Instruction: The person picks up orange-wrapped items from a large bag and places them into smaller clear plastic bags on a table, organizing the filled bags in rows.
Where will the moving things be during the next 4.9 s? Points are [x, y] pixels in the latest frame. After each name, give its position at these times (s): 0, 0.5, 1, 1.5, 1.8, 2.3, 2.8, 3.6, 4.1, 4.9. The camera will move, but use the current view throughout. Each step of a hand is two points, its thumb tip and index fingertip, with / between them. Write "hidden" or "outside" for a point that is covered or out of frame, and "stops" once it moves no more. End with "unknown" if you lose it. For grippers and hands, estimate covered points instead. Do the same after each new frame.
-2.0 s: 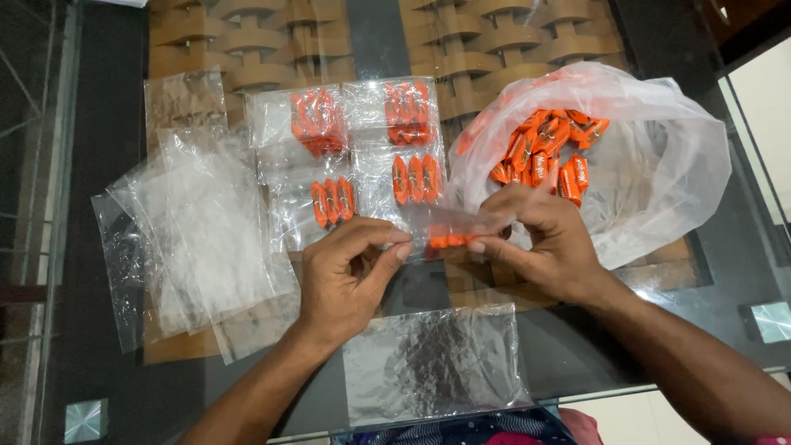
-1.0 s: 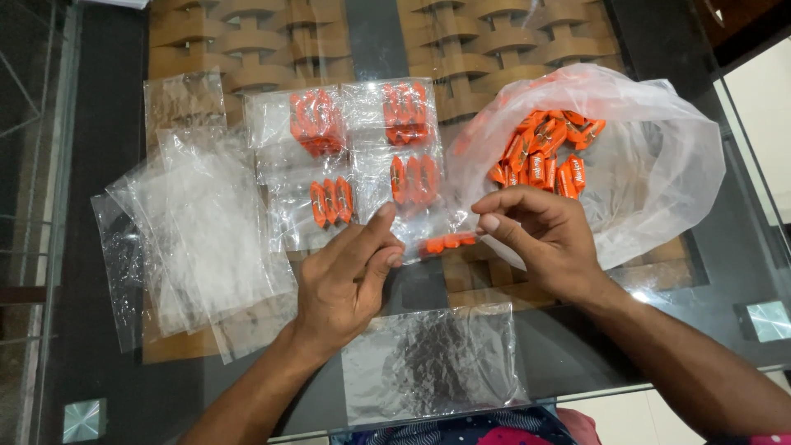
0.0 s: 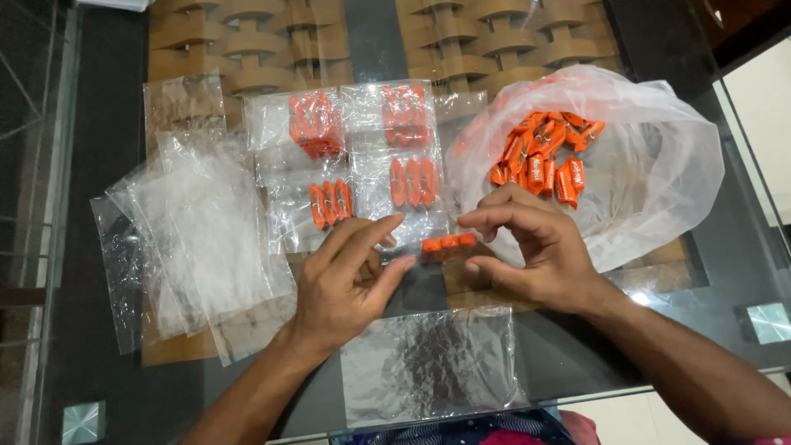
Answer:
clear bag with three orange candies: [442, 225] [452, 231] [443, 242] [440, 247] [440, 249] [440, 244] [443, 236] [411, 213] [398, 186] [399, 187]
left hand: [401, 254]/[395, 218] [419, 245]/[417, 245] [417, 252]/[413, 249] [415, 256]/[410, 256] [414, 256]/[411, 258] [412, 253]/[410, 252] [422, 257]/[409, 236] [393, 228]/[388, 207] [378, 181]/[342, 151] [374, 205]/[367, 191]
right hand: [463, 263]/[462, 218] [469, 242]/[469, 204] [464, 242]/[460, 240] [460, 247]/[457, 246] [460, 248]/[454, 243] [469, 246]/[470, 236] [472, 250]/[479, 202] [452, 232]/[461, 171] [427, 217]/[438, 155] [438, 237]/[436, 177]

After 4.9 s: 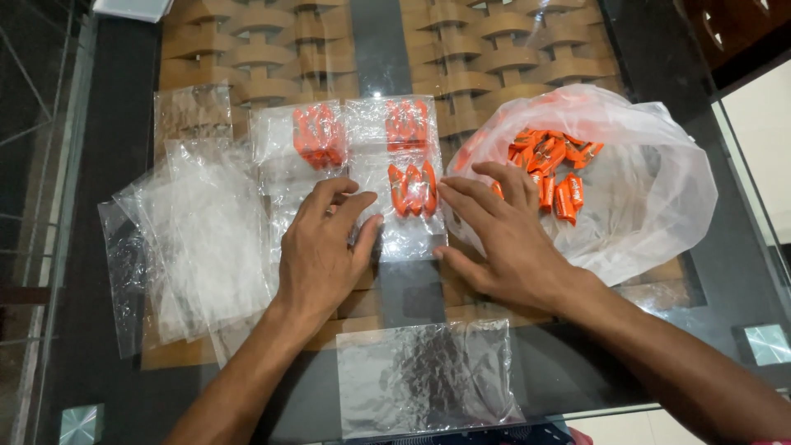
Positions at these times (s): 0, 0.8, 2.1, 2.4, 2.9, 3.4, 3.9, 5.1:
small clear plastic bag: [204, 235] [207, 246] [351, 248] [395, 240] [427, 226] [377, 204] [375, 201] [386, 210]
orange-wrapped candy: [570, 195] [570, 193] [519, 293] [518, 278] [532, 238] [501, 235] [510, 226] [464, 244]
left hand: [378, 217]/[372, 203] [224, 246]/[195, 210] [347, 236]/[330, 250] [370, 225]/[344, 237] [417, 279]/[427, 224] [430, 232]/[424, 230] [412, 227]/[397, 238] [437, 242]/[427, 231]
right hand: [440, 250]/[440, 191] [564, 212]/[565, 180] [498, 360]/[481, 284] [462, 282]/[456, 264] [497, 234]/[489, 235] [502, 256]/[470, 218] [495, 240]/[494, 209] [493, 240]/[486, 220]

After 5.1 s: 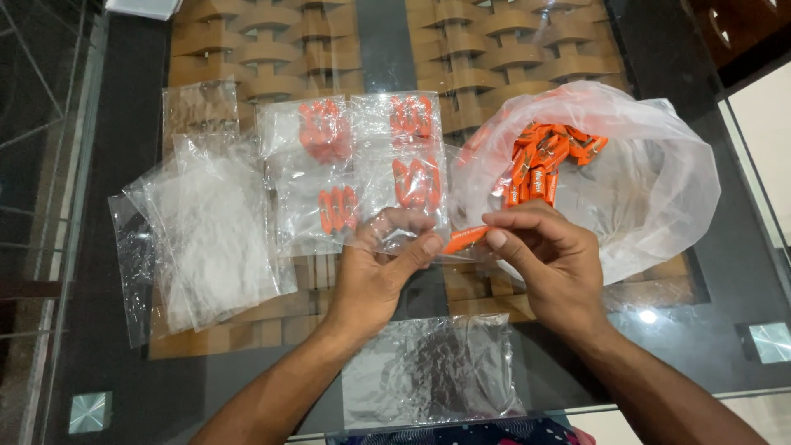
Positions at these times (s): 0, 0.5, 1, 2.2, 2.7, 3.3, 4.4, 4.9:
small clear plastic bag: [389, 204] [389, 205] [384, 202] [401, 210] [401, 210] [405, 209] [423, 207] [431, 213]
orange-wrapped candy: [466, 239] [474, 229] [502, 224] [472, 232] [444, 242] [436, 240] [424, 229] [418, 232]
left hand: [439, 236]/[429, 225] [444, 243]/[438, 222] [434, 233]/[422, 228] [438, 235]/[427, 222] [440, 238]/[433, 220] [433, 235]/[425, 214] [439, 246]/[424, 201] [433, 244]/[420, 204]
right hand: [495, 235]/[488, 215] [496, 227]/[495, 208] [520, 220]/[509, 202] [490, 242]/[490, 215] [477, 252]/[470, 233] [461, 282]/[468, 238] [467, 290]/[453, 241] [462, 300]/[447, 241]

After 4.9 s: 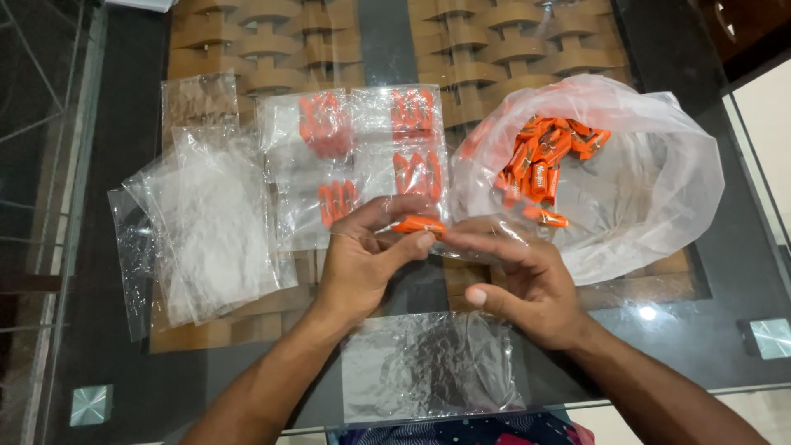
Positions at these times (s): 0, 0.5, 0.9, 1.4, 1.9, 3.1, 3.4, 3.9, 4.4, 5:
small clear plastic bag: [433, 208] [448, 213] [449, 221] [450, 221] [452, 217] [453, 211] [452, 204] [453, 224] [462, 223] [461, 229]
orange-wrapped candy: [419, 226] [410, 216] [404, 221] [409, 225] [407, 226] [409, 221] [421, 218] [405, 229] [417, 228] [408, 233]
left hand: [435, 239]/[421, 198] [411, 221]/[421, 187] [438, 237]/[441, 219] [447, 251]/[449, 221] [420, 227]/[426, 203] [429, 238]/[423, 205] [397, 223]/[394, 173] [426, 241]/[428, 207] [402, 233]/[410, 199] [413, 230]/[419, 204]
right hand: [464, 295]/[448, 236] [476, 296]/[441, 225] [478, 313]/[437, 236] [485, 296]/[440, 241] [465, 296]/[435, 241] [474, 292]/[441, 235] [489, 283]/[457, 229] [485, 300]/[442, 238] [496, 284]/[451, 232] [471, 272]/[452, 226]

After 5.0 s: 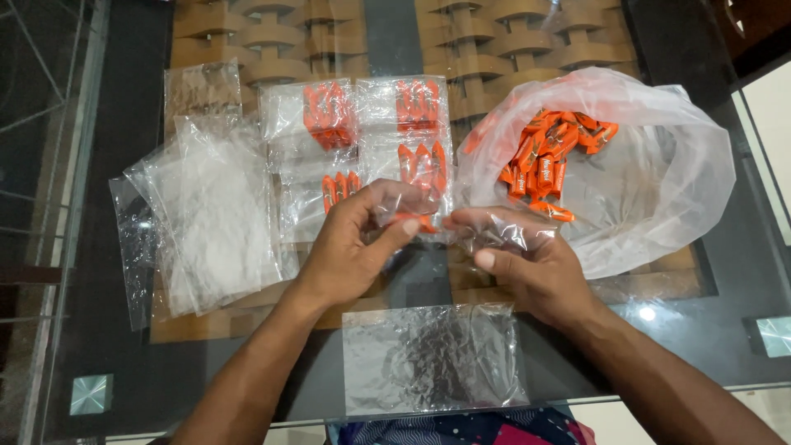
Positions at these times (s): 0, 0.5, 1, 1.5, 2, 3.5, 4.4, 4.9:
small clear plastic bag: [467, 220] [467, 222] [461, 231] [475, 195] [465, 188] [457, 163] [464, 165] [464, 167]
orange-wrapped candy: [414, 222] [407, 228] [410, 241] [401, 221] [401, 217] [378, 190] stops
orange-wrapped candy: [551, 211] [551, 211] [551, 211] [551, 211] [551, 211] [610, 157] [523, 197] [519, 203]
left hand: [419, 220]/[426, 194] [401, 199]/[418, 194] [414, 213]/[426, 210] [415, 227]/[416, 196] [411, 229]/[413, 202] [378, 188]/[387, 179] stops
right hand: [477, 264]/[458, 218] [490, 227]/[458, 209] [479, 256]/[454, 234] [531, 200]/[513, 205] [622, 158]/[577, 175] [612, 146]/[617, 156] [543, 198]/[560, 188] [546, 199]/[548, 191]

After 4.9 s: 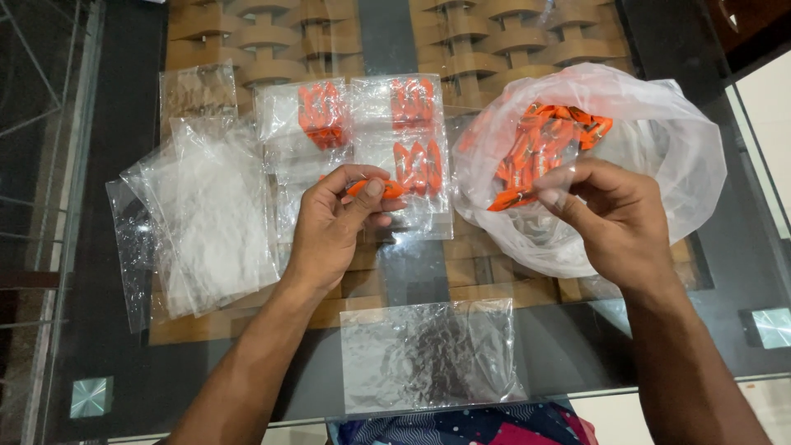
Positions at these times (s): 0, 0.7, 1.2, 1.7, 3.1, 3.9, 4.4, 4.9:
small clear plastic bag: [460, 163] [484, 217] [475, 216] [472, 230] [467, 240] [462, 182] [453, 170] [458, 170]
orange-wrapped candy: [376, 189] [400, 218] [384, 216] [384, 228] [407, 235] [406, 212] stops
orange-wrapped candy: [514, 198] [469, 219] [458, 206] [448, 221] [430, 233] [407, 196] stops
left hand: [380, 184]/[388, 179] [422, 224]/[423, 208] [419, 223]/[416, 206] [425, 231]/[432, 204] [440, 238]/[440, 225] [396, 201]/[402, 187] [394, 196]/[401, 182] [394, 194]/[398, 176]
right hand: [542, 194]/[543, 185] [514, 245]/[500, 223] [505, 249]/[491, 212] [499, 256]/[476, 220] [489, 266]/[451, 227] [603, 180]/[576, 183] unknown

